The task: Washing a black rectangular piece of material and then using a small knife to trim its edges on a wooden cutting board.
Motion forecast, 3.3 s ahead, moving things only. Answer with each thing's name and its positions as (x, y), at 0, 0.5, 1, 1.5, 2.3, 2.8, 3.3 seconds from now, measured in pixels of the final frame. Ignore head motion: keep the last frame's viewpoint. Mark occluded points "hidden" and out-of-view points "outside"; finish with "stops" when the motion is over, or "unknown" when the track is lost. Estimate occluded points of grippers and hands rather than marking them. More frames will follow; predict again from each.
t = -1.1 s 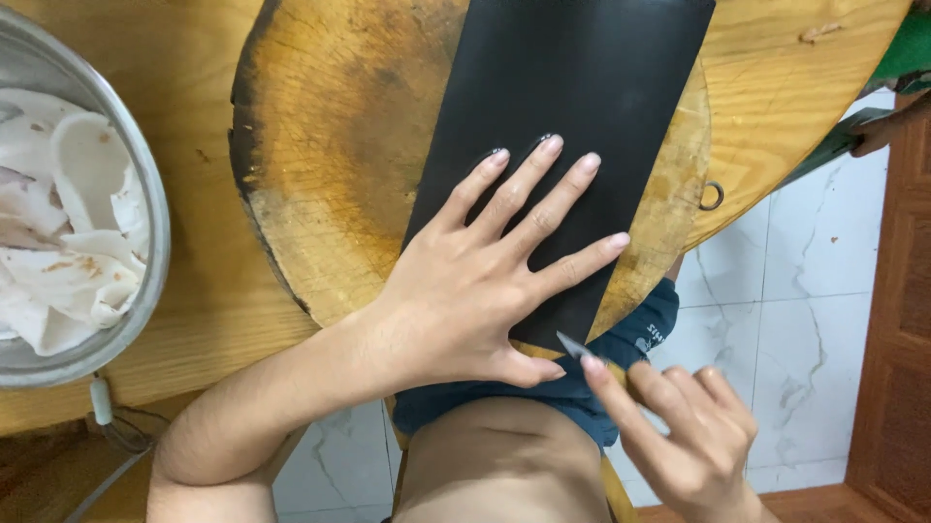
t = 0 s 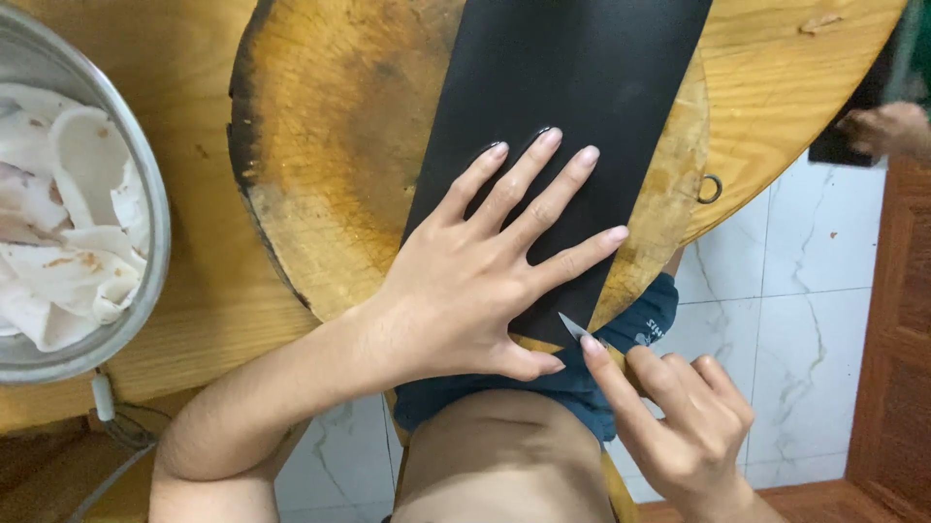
small knife with wooden handle: (602, 349) (601, 347) (602, 348) (607, 344) (602, 364) stops

